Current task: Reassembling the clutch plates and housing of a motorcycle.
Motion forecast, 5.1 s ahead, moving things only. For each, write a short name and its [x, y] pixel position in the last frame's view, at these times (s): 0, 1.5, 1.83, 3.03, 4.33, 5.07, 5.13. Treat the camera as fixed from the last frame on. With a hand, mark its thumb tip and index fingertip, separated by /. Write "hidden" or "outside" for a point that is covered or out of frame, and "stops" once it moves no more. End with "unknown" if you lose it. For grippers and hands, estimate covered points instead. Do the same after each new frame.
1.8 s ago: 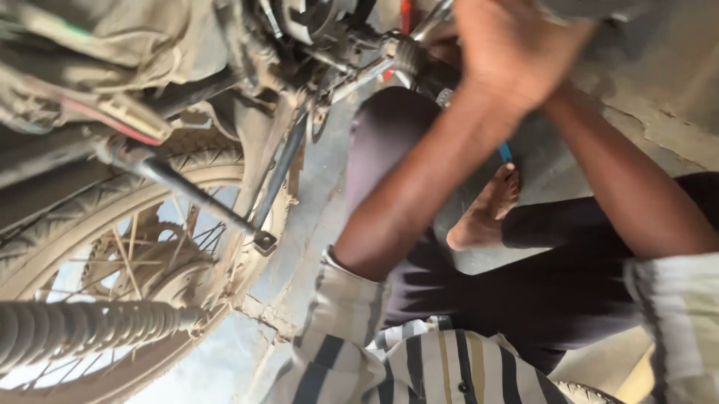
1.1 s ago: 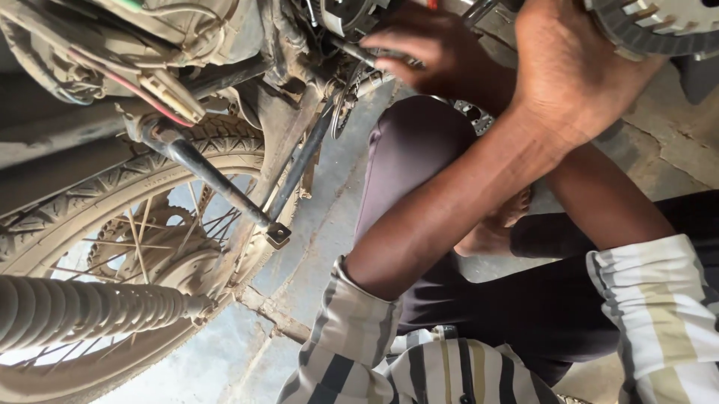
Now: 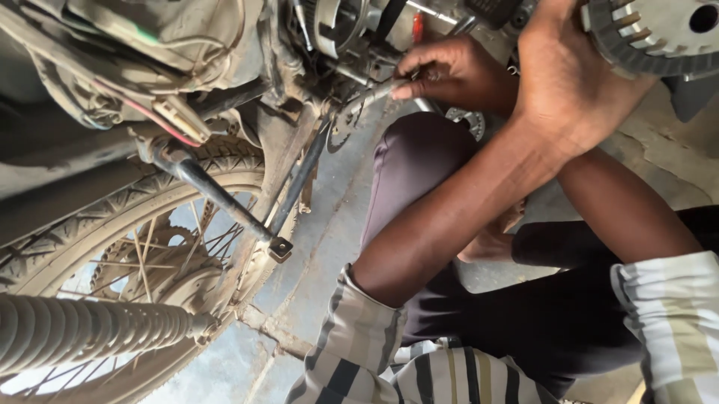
toothed clutch hub with stacked plates: [674, 22] [627, 79] [617, 86] [623, 72] [624, 77] [622, 125] [625, 128]
steel clutch ring plate: [357, 112] outside outside outside outside outside outside
black cloth rag: [690, 97] outside outside outside outside outside outside
left hand: outside outside outside/[634, 13] outside/[645, 1] [600, 2]/[631, 20] [620, 39]/[635, 67] [627, 43]/[638, 72]
right hand: [401, 95]/[399, 82] outside outside outside outside outside [717, 72]/[713, 55]

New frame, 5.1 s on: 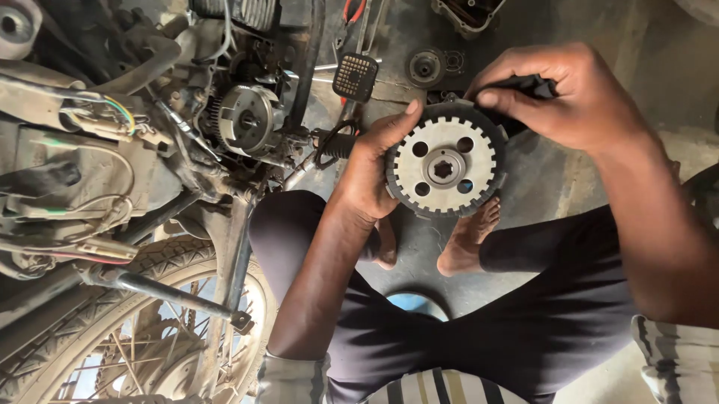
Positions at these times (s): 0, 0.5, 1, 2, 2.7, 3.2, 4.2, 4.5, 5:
toothed clutch hub with stacked plates: [445, 164] [420, 134] [398, 126] [414, 138] [391, 113] [448, 158] [429, 144] [431, 149] [404, 128]
steel clutch ring plate: [533, 40] [482, 67] [462, 51] [473, 74] [438, 47] [456, 86] [460, 68] [460, 70] [431, 48]
black cloth rag: [519, 101] [504, 72] [486, 62] [507, 74] [467, 77] [503, 93] [484, 72] [483, 75] [460, 71]
left hand: [410, 105]/[438, 117] [362, 90]/[390, 81] [340, 89]/[375, 77] [355, 90]/[395, 83] [327, 87]/[365, 71] [442, 98]/[454, 82] [383, 89]/[416, 94] [389, 87]/[422, 93] [341, 86]/[380, 74]
right hand: [482, 107]/[475, 95] [500, 54]/[500, 54] [499, 48]/[500, 39] [508, 63]/[511, 37] [471, 69]/[463, 60] [498, 94]/[498, 85] [484, 77]/[479, 61] [491, 69]/[491, 46] [467, 72]/[465, 64]

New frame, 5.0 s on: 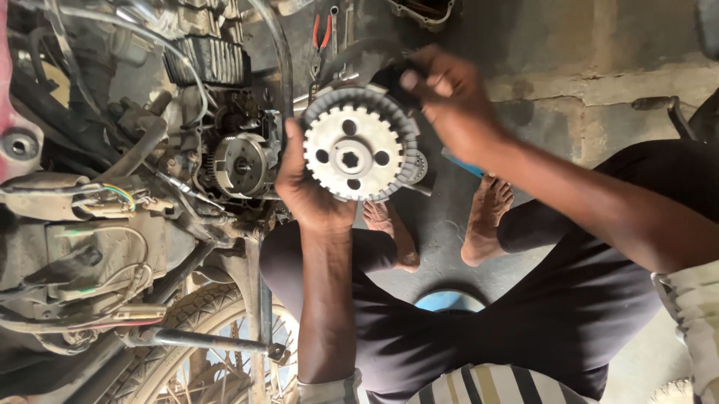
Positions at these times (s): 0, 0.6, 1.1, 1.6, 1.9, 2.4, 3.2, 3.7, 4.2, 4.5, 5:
toothed clutch hub with stacked plates: [356, 149] [390, 169] [363, 146] [331, 130] [329, 131] [356, 132] [319, 132] [337, 129] [334, 121] [351, 120] [364, 124]
steel clutch ring plate: [362, 70] [392, 93] [389, 77] [361, 74] [360, 79] [374, 80] [343, 84] [354, 82] [438, 33] [367, 108] [363, 120]
black cloth rag: [399, 81] [443, 87] [435, 95] [407, 127] [405, 124] [414, 126] [443, 73] [442, 104] [518, 61] [464, 112] [453, 119]
left hand: [286, 128]/[320, 107] [343, 123]/[375, 104] [302, 120]/[332, 108] [277, 128]/[301, 106] [283, 136]/[302, 111] [302, 136]/[328, 112] [272, 140]/[289, 112] [277, 134]/[303, 106] [269, 134]/[297, 102] [278, 129]/[317, 101] [291, 129]/[329, 101]
right hand: [405, 80]/[402, 73] [429, 89]/[430, 69] [417, 78]/[414, 66] [402, 106]/[395, 90] [403, 113]/[393, 100] [386, 145]/[392, 122] [445, 35]/[453, 26] [405, 106]/[412, 99] [507, 17]/[519, 21] [419, 93]/[424, 100] [406, 100]/[415, 104]

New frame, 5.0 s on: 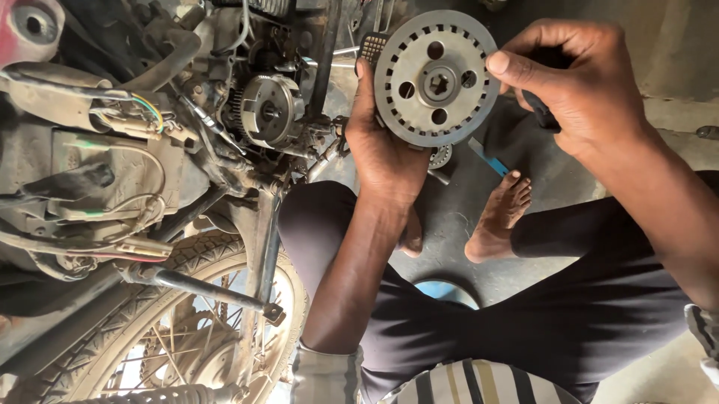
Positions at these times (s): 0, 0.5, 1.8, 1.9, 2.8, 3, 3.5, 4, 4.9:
toothed clutch hub with stacked plates: [436, 83] [444, 84] [443, 86] [443, 86] [439, 77] [427, 71] [389, 67] [333, 68] [353, 71]
steel clutch ring plate: [438, 79] [444, 78] [442, 83] [442, 83] [436, 81] [423, 77] [386, 73] [333, 73] [352, 77]
black cloth rag: [541, 95] [545, 98] [539, 99] [535, 103] [518, 108] [509, 113] [456, 128] [419, 153] hidden
left hand: [356, 72]/[404, 49] [363, 69]/[404, 53] [361, 70]/[401, 49] [359, 71]/[402, 49] [352, 77]/[390, 51] [345, 83]/[370, 56] [302, 83]/[331, 52] [256, 97]/[263, 68] [269, 98]/[281, 68]
right hand: [495, 64]/[500, 72] [499, 61]/[504, 64] [498, 55]/[503, 63] [497, 55]/[505, 67] [495, 42]/[496, 63] [486, 54]/[483, 70] [433, 130]/[428, 122] [403, 160]/[395, 146] [396, 98]/[383, 83]

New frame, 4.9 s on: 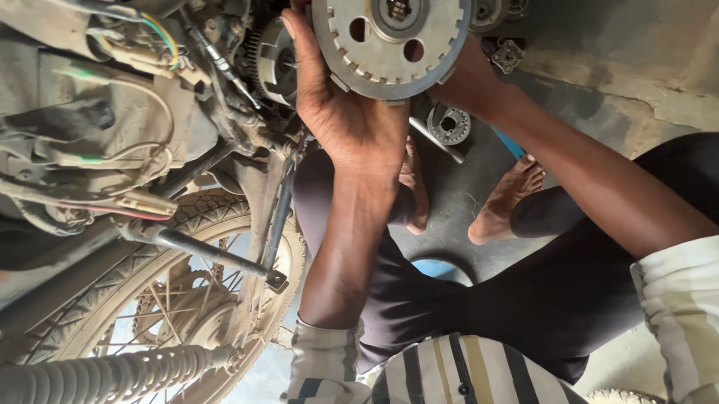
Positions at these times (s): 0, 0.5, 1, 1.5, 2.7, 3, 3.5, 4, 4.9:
toothed clutch hub with stacked plates: [393, 20] [406, 17] [380, 15] [371, 21] [409, 34] [406, 35] [401, 30] [398, 30] [404, 31]
steel clutch ring plate: [391, 27] [408, 22] [381, 20] [368, 27] hidden hidden hidden hidden hidden
black cloth rag: hidden hidden hidden [479, 106] hidden hidden [497, 99] [502, 97] [527, 75]
left hand: [294, 42]/[312, 7] [328, 49]/[333, 29] [305, 47]/[310, 21] [272, 44]/[299, 14] [305, 40]/outside [304, 43]/outside [303, 42]/[337, 3] [304, 42]/[339, 10] [313, 43]/[342, 23]
right hand: [417, 68]/[407, 49] [396, 72]/[372, 38] [419, 82]/[399, 57] [469, 96]/[458, 88] [480, 29]/[476, 38] [488, 37]/[486, 29] [429, 97]/[459, 51] [448, 75]/[469, 47] [481, 49]/[492, 39]

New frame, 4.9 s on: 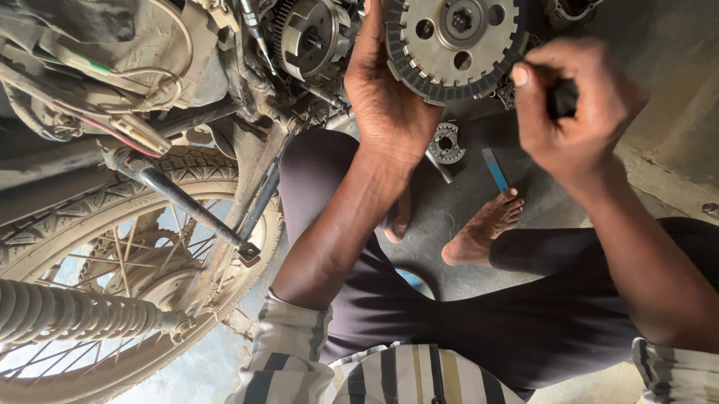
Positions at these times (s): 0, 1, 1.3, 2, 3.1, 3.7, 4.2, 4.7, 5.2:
toothed clutch hub with stacked plates: [458, 27] [453, 28] [419, 27] [522, 36] [503, 79] [518, 84] [523, 92] [513, 84] [526, 96]
black cloth rag: [562, 99] [518, 118] [515, 121] [363, 108] [615, 107] [609, 112] [617, 115] [681, 28] [668, 15]
dark clutch friction ring: [456, 36] [451, 35] [417, 33] [517, 42] [501, 80] [518, 84] [523, 92] [513, 83] [527, 94]
steel clutch ring plate: hidden hidden hidden hidden [613, 17] [588, 34] [582, 36] [579, 23] [593, 35]
left hand: [368, 13]/[402, 2] [366, 19]/[402, 9] [337, 12]/[368, 6] [457, 26]/[489, 14] [410, 26]/[482, 5] [434, 26]/[499, 27] [448, 27]/[514, 47] [442, 22]/[502, 31] [462, 26]/[512, 32]
right hand: [525, 64]/[538, 57] [479, 90]/[500, 86] [476, 100]/[494, 84] [333, 121]/[321, 95] [647, 16]/[645, 19] [639, 20]/[622, 39] [635, 24]/[619, 43] [710, 32]/outside [692, 2]/outside

